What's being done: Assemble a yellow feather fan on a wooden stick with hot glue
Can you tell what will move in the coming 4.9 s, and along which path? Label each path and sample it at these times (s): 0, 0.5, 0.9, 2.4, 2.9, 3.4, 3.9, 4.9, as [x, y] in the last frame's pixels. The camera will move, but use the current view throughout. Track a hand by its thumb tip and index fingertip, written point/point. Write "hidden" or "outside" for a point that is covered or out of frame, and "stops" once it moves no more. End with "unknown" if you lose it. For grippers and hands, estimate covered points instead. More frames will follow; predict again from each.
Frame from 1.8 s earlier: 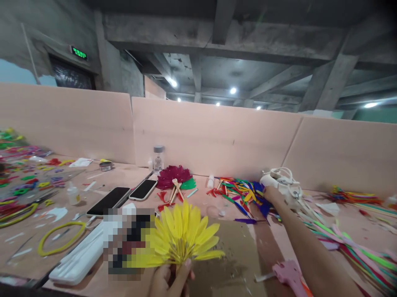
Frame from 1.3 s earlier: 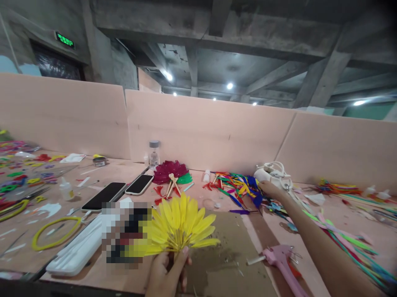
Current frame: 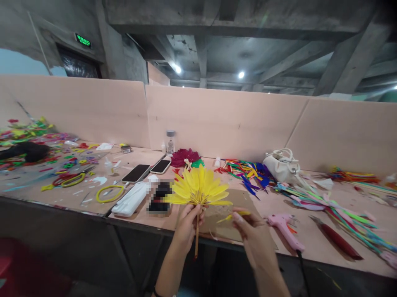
yellow feather fan on wooden stick: [199, 193] [201, 195] [200, 195] [204, 196] [203, 196] [202, 196] [206, 196] [205, 205]
single yellow feather: [238, 214] [225, 213] [225, 211] [229, 213] [231, 212] [232, 211] [234, 210] [233, 205]
left hand: [203, 204]/[202, 206] [203, 207]/[204, 214] [207, 209]/[207, 216] [209, 210]/[210, 217] [209, 208]/[206, 218] [208, 207]/[205, 216] [210, 209]/[210, 217] [214, 215]/[212, 232]
right hand: [232, 215]/[233, 211] [219, 210]/[221, 209] [222, 208]/[229, 208] [221, 213]/[221, 211] unknown

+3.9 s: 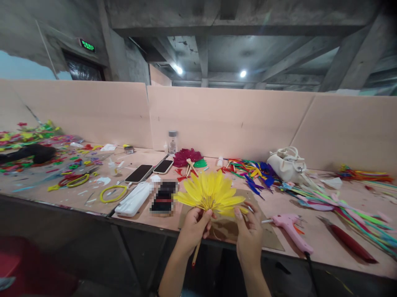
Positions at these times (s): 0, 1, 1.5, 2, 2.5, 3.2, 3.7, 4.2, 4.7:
yellow feather fan on wooden stick: [209, 196] [208, 205] [208, 205] [210, 206] [212, 205] [214, 205] [215, 209] [215, 209] [214, 212]
single yellow feather: [238, 210] [237, 205] [237, 210] [240, 214] [238, 210] [235, 199] [229, 198] [225, 200] [218, 202]
left hand: [213, 209]/[213, 217] [217, 214]/[216, 232] [215, 212]/[214, 230] [217, 216]/[216, 235] [219, 214]/[218, 232] [220, 215]/[218, 225] [223, 222]/[221, 227] [222, 217]/[222, 229] [223, 221]/[220, 228]
right hand: [237, 209]/[234, 208] [234, 206]/[234, 206] [241, 205]/[242, 199] [233, 206]/[234, 205] [240, 205]/[241, 205] [238, 201]/[237, 199] [228, 198]/[225, 198] [223, 197]/[220, 198] [210, 200]/[207, 204]

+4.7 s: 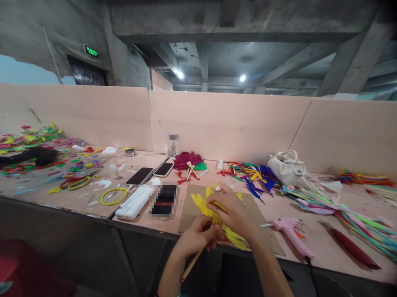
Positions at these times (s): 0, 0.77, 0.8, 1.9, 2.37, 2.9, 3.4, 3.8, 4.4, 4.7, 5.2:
yellow feather fan on wooden stick: [214, 215] [214, 215] [214, 215] [206, 197] [205, 197] [209, 197] [213, 202] stops
single yellow feather: [218, 205] hidden hidden [230, 218] [228, 214] [232, 215] [236, 224] [220, 225] [224, 221] stops
left hand: [223, 224]/[221, 232] [220, 219]/[221, 231] [220, 219]/[221, 231] [210, 209]/[211, 214] [210, 208]/[210, 215] [214, 210]/[213, 211] [215, 208]/[200, 195] [218, 212]/[217, 214] [220, 226]/[222, 229] [225, 222]/[224, 232] [222, 220]/[220, 232]
right hand: [210, 203]/[207, 207] [206, 206]/[206, 202] [207, 206]/[206, 203] [225, 214]/[228, 216] [229, 214]/[234, 216] [234, 214]/[240, 215] [235, 222]/[236, 221] [223, 227]/[215, 224] [231, 218]/[229, 217] [229, 219]/[228, 221] [227, 219]/[224, 220]

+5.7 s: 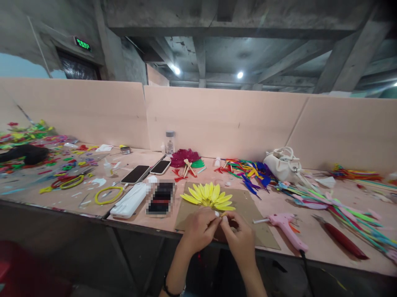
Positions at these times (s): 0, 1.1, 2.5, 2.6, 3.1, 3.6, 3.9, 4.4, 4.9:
single yellow feather: [221, 215] [219, 210] [206, 216] [206, 215] [201, 212] stops
pink hot glue gun: [285, 227] [285, 227] [285, 223] [286, 219] [255, 224] [245, 229] stops
left hand: [219, 218]/[215, 228] [216, 211]/[218, 216] [218, 213]/[218, 220] [215, 211]/[218, 218] [211, 208]/[213, 216] stops
right hand: [226, 217]/[223, 217] [227, 216]/[227, 211] [279, 224]/[284, 228] [277, 223]/[283, 225] [247, 229]/[239, 231] [239, 236]/[235, 251] [238, 236]/[236, 251] [238, 236]/[238, 252] [239, 237]/[239, 254]

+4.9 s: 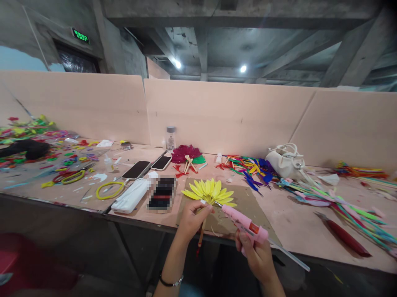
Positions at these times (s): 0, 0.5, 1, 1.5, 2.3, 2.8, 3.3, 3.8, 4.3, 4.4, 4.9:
yellow feather fan on wooden stick: [210, 196] [210, 196] [210, 196] [210, 196] [210, 196] [210, 196] [210, 191] [211, 186] [215, 188] stops
single yellow feather: [202, 207] [203, 207] [203, 207] [205, 207] [214, 210] [230, 213] [251, 210] [237, 212] stops
pink hot glue gun: [246, 225] [247, 225] [247, 224] [276, 218] [287, 225] stops
left hand: [212, 206]/[213, 213] [212, 206]/[213, 213] [212, 206]/[213, 214] [214, 205]/[216, 211] [217, 211]/[214, 192] [210, 205]/[209, 202] unknown
right hand: [240, 233]/[240, 249] [241, 232]/[241, 250] [240, 231]/[237, 244] [268, 222]/[262, 223] [237, 220]/[228, 213] [236, 210]/[230, 206] [243, 210]/[239, 207] [232, 210]/[234, 208] [231, 208]/[240, 211] stops

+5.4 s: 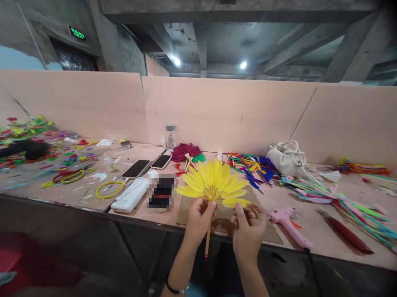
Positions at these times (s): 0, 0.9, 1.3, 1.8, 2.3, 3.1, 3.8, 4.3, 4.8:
yellow feather fan on wooden stick: [212, 186] [218, 190] [227, 187] [227, 187] [226, 188] [225, 187] [218, 190] stops
single yellow feather: [237, 202] [240, 206] [249, 205] [248, 204] [248, 204] [247, 204] [241, 203] stops
left hand: [218, 201]/[215, 207] [217, 204]/[221, 207] [218, 203]/[212, 192] [208, 197]/[209, 205] [214, 200]/[216, 200] [215, 200]/[212, 199] [220, 205]/[218, 203] stops
right hand: [238, 205]/[248, 204] [229, 205]/[228, 207] [236, 201]/[236, 199] [236, 201]/[235, 200] [235, 201]/[235, 200] [235, 201]/[235, 201] [229, 204]/[229, 201] [227, 204]/[227, 202] [226, 204]/[225, 203]

